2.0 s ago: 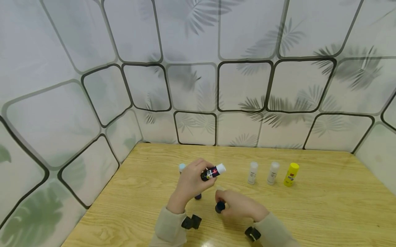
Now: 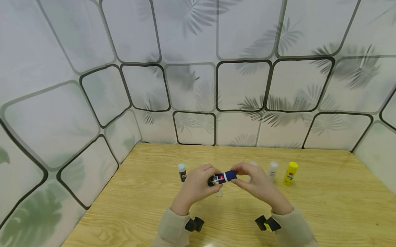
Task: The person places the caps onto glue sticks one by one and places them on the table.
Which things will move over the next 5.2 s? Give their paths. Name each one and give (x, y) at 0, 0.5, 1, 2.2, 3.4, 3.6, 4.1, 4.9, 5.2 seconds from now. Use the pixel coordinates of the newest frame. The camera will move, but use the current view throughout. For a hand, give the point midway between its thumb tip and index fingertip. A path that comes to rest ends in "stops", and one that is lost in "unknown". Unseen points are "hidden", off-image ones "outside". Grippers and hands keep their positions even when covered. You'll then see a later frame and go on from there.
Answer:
dark-labelled glue stick: (218, 179) (219, 180) (219, 179) (219, 179) (225, 174) stops
dark blue cap: (231, 176) (230, 176) (229, 176) (231, 176) (239, 169) (239, 169) (237, 170) (231, 165) (232, 165)
right hand: (230, 176) (230, 175) (232, 175) (232, 176) (241, 168) (241, 168) (237, 168) (227, 165) (228, 165)

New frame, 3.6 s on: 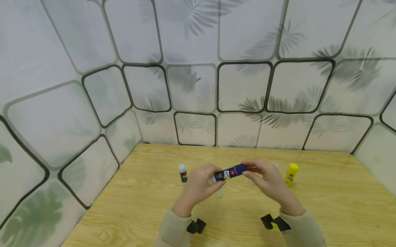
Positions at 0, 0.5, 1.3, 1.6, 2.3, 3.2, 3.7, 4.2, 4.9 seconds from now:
dark-labelled glue stick: (225, 175) (228, 178) (225, 176) (226, 176) (228, 174) (235, 168) (234, 173) (233, 177) (234, 178)
dark blue cap: (239, 169) (237, 170) (232, 166) (233, 166) (236, 163) (239, 160) (237, 164) (236, 167) (236, 168)
right hand: (242, 169) (238, 169) (228, 165) (229, 166) (234, 162) (236, 160) (234, 164) (234, 167) (233, 168)

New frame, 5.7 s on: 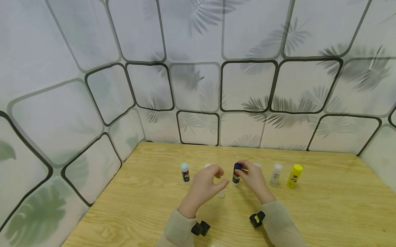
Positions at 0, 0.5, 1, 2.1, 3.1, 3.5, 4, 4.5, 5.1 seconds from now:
white glue stick: (207, 165) (207, 165) (207, 165) (207, 165) (209, 173) (209, 173) (209, 174) (209, 166) (208, 163)
left hand: (226, 178) (226, 178) (225, 178) (213, 168) (210, 170) (211, 172) (211, 174) (212, 168) (211, 164)

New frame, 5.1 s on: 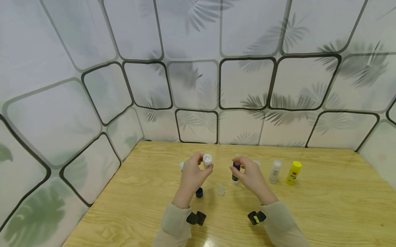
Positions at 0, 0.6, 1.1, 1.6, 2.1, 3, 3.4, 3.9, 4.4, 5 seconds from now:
white glue stick: (207, 162) (210, 160) (211, 161) (213, 163) (213, 164) (215, 165) (215, 166) (220, 169) (222, 171) (223, 172)
clear plastic cap: (221, 190) (221, 190) (221, 190) (222, 192) (222, 193) (234, 175) (237, 169) stops
left hand: (210, 162) (212, 160) (215, 162) (216, 164) (216, 163) (217, 164) (218, 166) (222, 170) (224, 172) (225, 173)
right hand: (230, 164) (223, 172) (218, 185) (217, 192) (220, 194) (230, 175) (233, 170) stops

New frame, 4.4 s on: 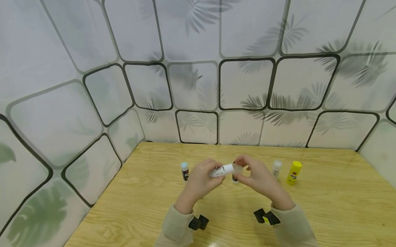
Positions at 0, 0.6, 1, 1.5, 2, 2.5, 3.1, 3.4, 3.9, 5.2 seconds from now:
white glue stick: (222, 171) (223, 172) (224, 173) (223, 172) (224, 174) (224, 174) (224, 174) (225, 175) (230, 179) (225, 174)
clear plastic cap: (238, 169) (238, 168) (236, 170) (234, 169) (234, 171) (234, 172) (233, 172) (235, 171) (238, 170) (229, 166)
left hand: (224, 171) (225, 173) (226, 175) (226, 174) (227, 175) (227, 175) (228, 175) (230, 176) (235, 180) (229, 175)
right hand: (234, 169) (236, 169) (234, 171) (235, 169) (236, 171) (237, 171) (237, 172) (237, 170) (238, 169) (249, 172)

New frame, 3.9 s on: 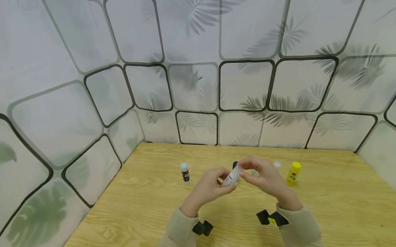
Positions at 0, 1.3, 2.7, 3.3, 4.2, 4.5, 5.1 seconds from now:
white glue stick: (230, 179) (225, 174) (222, 168) (221, 170) (220, 174) stops
clear plastic cap: (238, 170) (229, 167) (223, 161) (222, 162) (220, 167) stops
left hand: (235, 181) (228, 175) (224, 168) (223, 169) (220, 173) stops
right hand: (238, 170) (249, 173) (254, 181) (253, 183) stops

